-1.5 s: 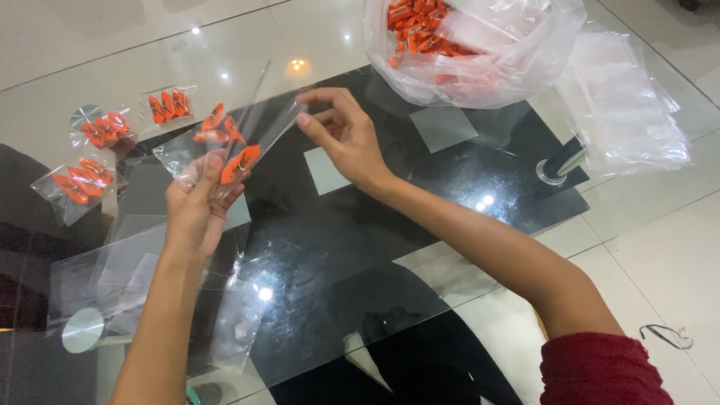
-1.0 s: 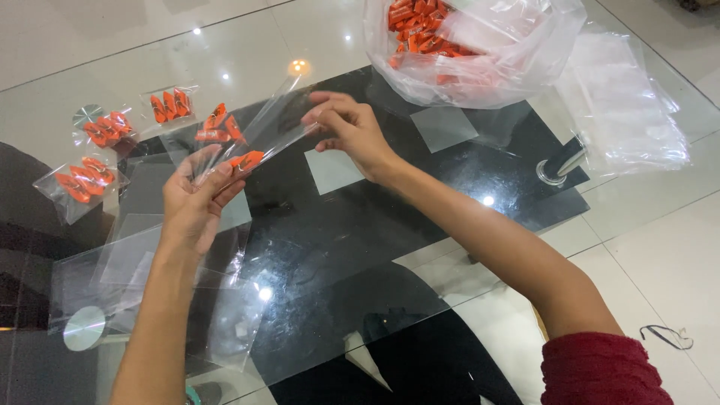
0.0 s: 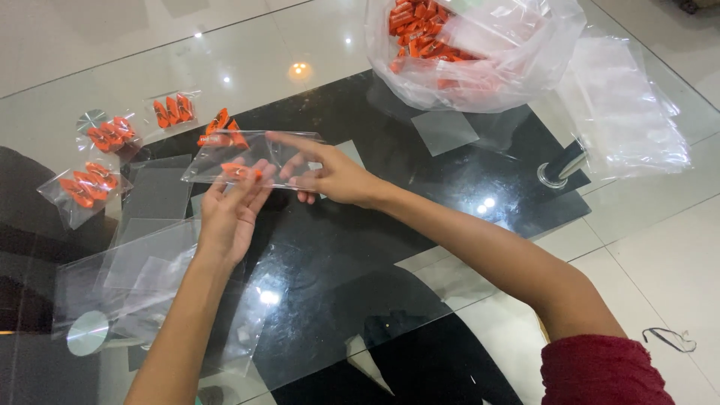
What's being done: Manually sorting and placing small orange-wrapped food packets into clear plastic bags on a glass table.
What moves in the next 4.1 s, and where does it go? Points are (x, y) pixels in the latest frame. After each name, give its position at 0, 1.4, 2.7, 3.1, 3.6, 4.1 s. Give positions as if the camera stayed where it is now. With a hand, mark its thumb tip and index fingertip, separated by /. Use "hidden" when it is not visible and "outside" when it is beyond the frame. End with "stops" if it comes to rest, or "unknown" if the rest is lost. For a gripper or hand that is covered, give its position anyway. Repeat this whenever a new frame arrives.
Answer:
orange-wrapped food packet: (241, 172) (217, 170) (218, 162) (229, 168) (245, 182) (247, 197)
left hand: (250, 170)/(242, 161) (205, 180)/(213, 168) (200, 174)/(190, 171) (212, 181)/(205, 157) (222, 178)/(221, 164) (229, 187)/(215, 165)
right hand: (294, 183)/(270, 134) (284, 193)/(263, 152) (285, 199)/(256, 164) (299, 162)/(277, 138) (310, 156)/(291, 146) (308, 158)/(288, 144)

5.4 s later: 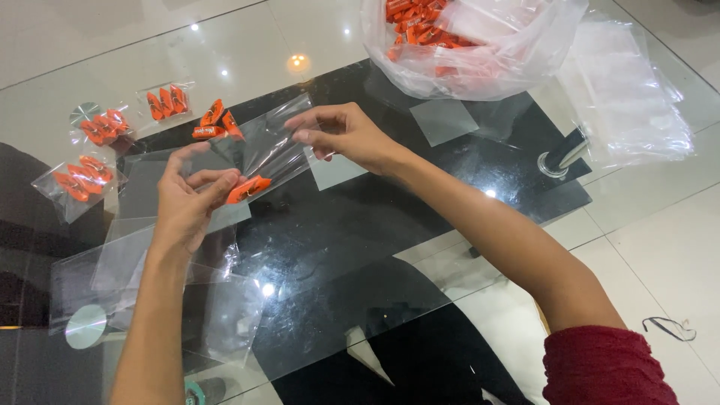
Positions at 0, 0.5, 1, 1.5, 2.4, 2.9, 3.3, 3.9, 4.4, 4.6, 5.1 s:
clear plastic bag: (252, 151) (253, 149) (192, 131) (178, 115) (209, 128) (247, 138) (249, 139) (262, 157) (280, 171) (280, 171) (275, 179)
orange-wrapped food packet: (248, 189) (254, 186) (189, 155) (167, 145) (196, 149) (226, 167) (232, 173) (254, 185) (259, 194) (258, 196) (268, 202)
orange-wrapped food packet: (232, 125) (232, 125) (232, 125) (229, 122) (282, 133) (319, 109) (307, 124) (291, 160) (271, 181) (269, 183) (274, 189)
left hand: (233, 177)/(204, 145) (241, 186)/(208, 144) (169, 147)/(117, 145) (148, 154)/(143, 148) (188, 160)/(166, 146) (220, 175)/(195, 144) (227, 184)/(203, 144) (241, 193)/(232, 154) (245, 198)/(250, 165) (245, 204)/(247, 165) (260, 200)/(258, 177)
right hand: (298, 136)/(286, 124) (301, 134)/(287, 113) (308, 121)/(298, 111) (235, 154)/(232, 133) (284, 143)/(270, 113) (323, 114)/(316, 104) (317, 132)/(308, 117) (310, 167)/(293, 152) (311, 176)/(282, 169) (314, 175)/(285, 175) (314, 182)/(285, 181)

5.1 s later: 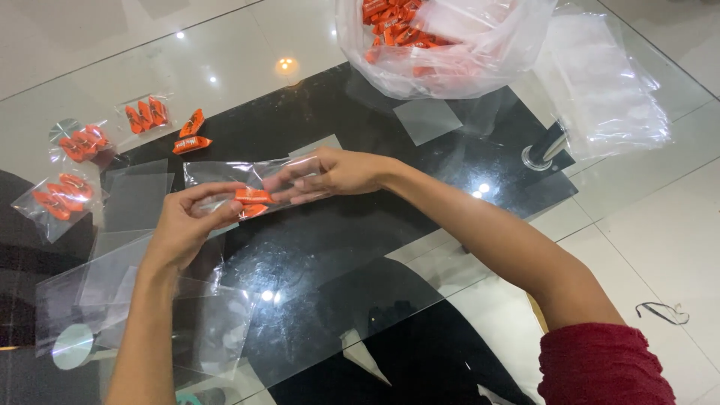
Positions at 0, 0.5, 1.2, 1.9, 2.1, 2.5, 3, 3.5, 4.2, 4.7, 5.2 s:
clear plastic bag: (257, 186) (262, 182) (261, 182) (260, 180) (254, 185) (248, 174) (251, 179) (214, 152) (200, 150) (165, 148) (137, 126)
orange-wrapped food packet: (252, 209) (254, 206) (252, 205) (255, 204) (254, 209) (256, 201) (252, 206) (219, 180) (210, 176) (174, 165) (149, 156)
orange-wrapped food packet: (254, 196) (256, 191) (251, 188) (251, 184) (248, 193) (252, 187) (250, 191) (215, 167) (204, 162) (164, 153) (134, 148)
left hand: (243, 207)/(240, 185) (246, 199)/(246, 184) (242, 195)/(239, 175) (245, 198)/(237, 175) (245, 205)/(237, 175) (245, 208)/(234, 170) (237, 198)/(238, 176) (204, 172)/(197, 157) (191, 168)/(180, 156) (152, 161)/(138, 154) (140, 162)/(107, 148)
right hand: (295, 187)/(266, 188) (298, 186)/(277, 200) (300, 186)/(267, 192) (290, 181)/(261, 171) (290, 192)/(257, 179) (295, 172)/(265, 170) (294, 183)/(258, 180) (283, 123)/(295, 118) outside (253, 373)/(239, 371) (210, 125)/(198, 121)

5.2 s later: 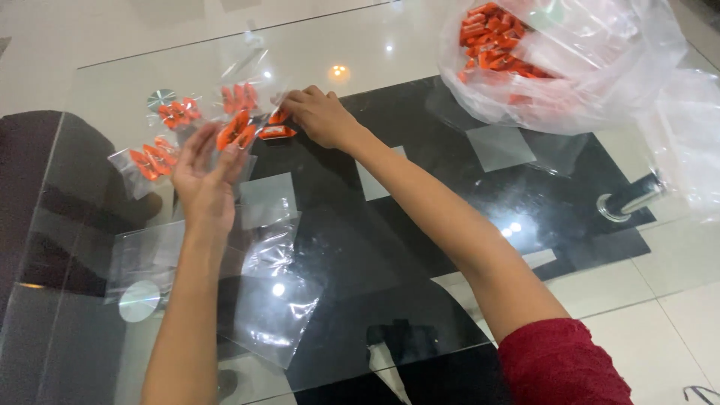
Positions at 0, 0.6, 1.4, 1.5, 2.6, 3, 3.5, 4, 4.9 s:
clear plastic bag: (238, 110) (300, 131) (321, 148) (320, 150) (328, 159) (330, 155) (333, 146) (348, 136) (360, 154)
orange-wrapped food packet: (242, 139) (291, 159) (313, 177) (312, 177) (328, 184) (326, 182) (322, 177) (338, 167) (361, 186)
orange-wrapped food packet: (232, 129) (284, 145) (309, 163) (309, 164) (330, 171) (328, 167) (322, 161) (337, 149) (356, 171)
orange-wrapped food packet: (278, 116) (358, 142) (385, 130) (384, 131) (358, 148) (347, 146) (329, 140) (335, 129) (343, 189)
left hand: (235, 144)/(207, 125) (279, 167)/(261, 131) (299, 186)/(284, 138) (299, 186)/(284, 138) (315, 184)/(305, 142) (315, 183)/(304, 140) (308, 180)/(293, 135) (324, 175)/(271, 122) (344, 190)/(327, 153)
right hand: (296, 120)/(286, 114) (360, 150)/(354, 135) (392, 129)/(384, 113) (392, 131)/(384, 116) (374, 156)/(375, 142) (380, 139)/(366, 136) (396, 118)/(371, 109) (360, 143)/(349, 129) (363, 155)/(364, 134)

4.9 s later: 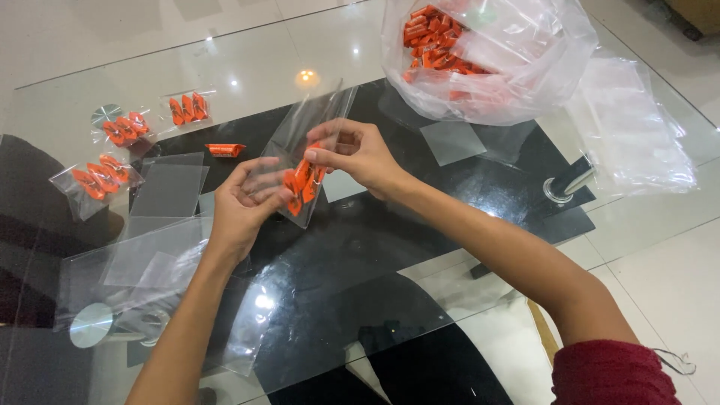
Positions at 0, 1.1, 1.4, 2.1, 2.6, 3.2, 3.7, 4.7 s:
clear plastic bag: (306, 155) (316, 131) (316, 134) (306, 141) (301, 156) (309, 156) (290, 156) (279, 147)
orange-wrapped food packet: (309, 187) (304, 168) (305, 166) (295, 170) (297, 186) (316, 189) (315, 176) (305, 150)
orange-wrapped food packet: (304, 172) (308, 148) (309, 147) (294, 153) (290, 175) (304, 184) (301, 173) (285, 155)
orange-wrapped food packet: (291, 191) (280, 166) (281, 164) (272, 152) (269, 174) (289, 196) (292, 197) (275, 169)
left hand: (293, 192)/(274, 157) (289, 190)/(261, 157) (283, 185)/(270, 162) (264, 171)/(258, 162) (258, 168)/(261, 162) (299, 186)/(287, 173) (290, 179)/(278, 177) (271, 172)/(269, 161)
right hand: (307, 156)/(308, 136) (306, 144)/(314, 125) (308, 146)/(316, 128) (307, 146)/(304, 137) (298, 165)/(300, 148) (300, 167)/(305, 134) (302, 155)/(301, 127) (295, 185)/(291, 153)

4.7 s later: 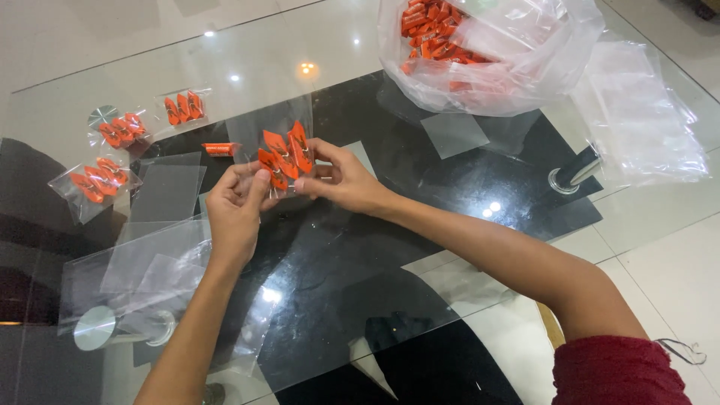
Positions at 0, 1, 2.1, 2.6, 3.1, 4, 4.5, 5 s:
clear plastic bag: (274, 146) (299, 145) (315, 129) (316, 129) (321, 128) (308, 133) (306, 133) (311, 141)
orange-wrapped food packet: (300, 149) (318, 174) (305, 163) (309, 156) (309, 151) (313, 164) (308, 164) (307, 173)
orange-wrapped food packet: (280, 154) (303, 179) (290, 149) (294, 140) (296, 136) (295, 162) (291, 163) (291, 169)
orange-wrapped food packet: (271, 169) (292, 190) (276, 143) (279, 134) (281, 130) (279, 158) stops
left hand: (267, 172)/(265, 161) (301, 188)/(289, 173) (260, 169)/(242, 161) (287, 178)/(282, 173) (270, 173)/(270, 171) (285, 188)/(274, 159) (284, 182)/(277, 161) (276, 175)/(276, 169)
right hand: (291, 185)/(286, 152) (295, 169)/(302, 159) (310, 135)/(307, 131) (319, 125)/(313, 124) (321, 124)/(315, 116) (312, 138)/(312, 121) (313, 135)/(313, 120) (297, 164)/(303, 153)

